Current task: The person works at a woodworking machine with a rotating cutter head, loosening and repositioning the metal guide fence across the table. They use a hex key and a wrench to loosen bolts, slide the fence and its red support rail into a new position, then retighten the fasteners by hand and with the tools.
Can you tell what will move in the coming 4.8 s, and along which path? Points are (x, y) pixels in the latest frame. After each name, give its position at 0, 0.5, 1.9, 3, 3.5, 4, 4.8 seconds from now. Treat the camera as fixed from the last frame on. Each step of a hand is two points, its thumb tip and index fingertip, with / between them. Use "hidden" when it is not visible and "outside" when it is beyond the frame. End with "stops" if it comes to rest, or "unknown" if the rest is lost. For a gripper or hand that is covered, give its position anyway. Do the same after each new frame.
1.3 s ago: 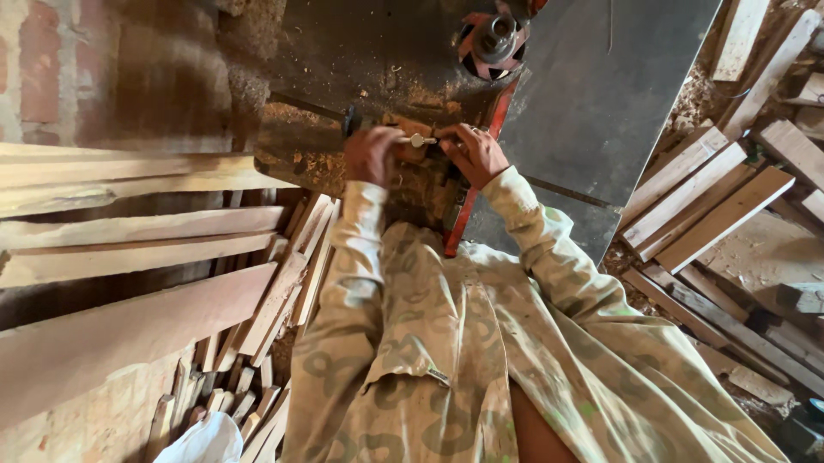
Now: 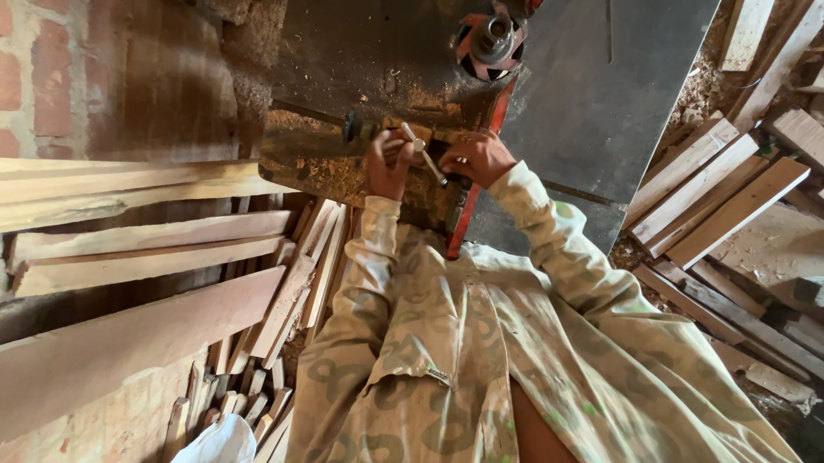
metal T-handle clamp screw: (420, 147) hidden (403, 120) (411, 138) (422, 141) (420, 140) (404, 145)
left hand: (419, 148)/(393, 132) (412, 149)/(420, 138) (407, 106)/(403, 104) (417, 160)/(411, 128) (416, 144)/(416, 120) (413, 148)/(427, 122) (384, 115)/(389, 119)
right hand: (448, 167)/(446, 160) (448, 160)/(445, 152) (494, 183)/(494, 176) (492, 181)/(489, 176) (425, 165)/(420, 133) (409, 156)/(423, 118) (401, 155)/(415, 131)

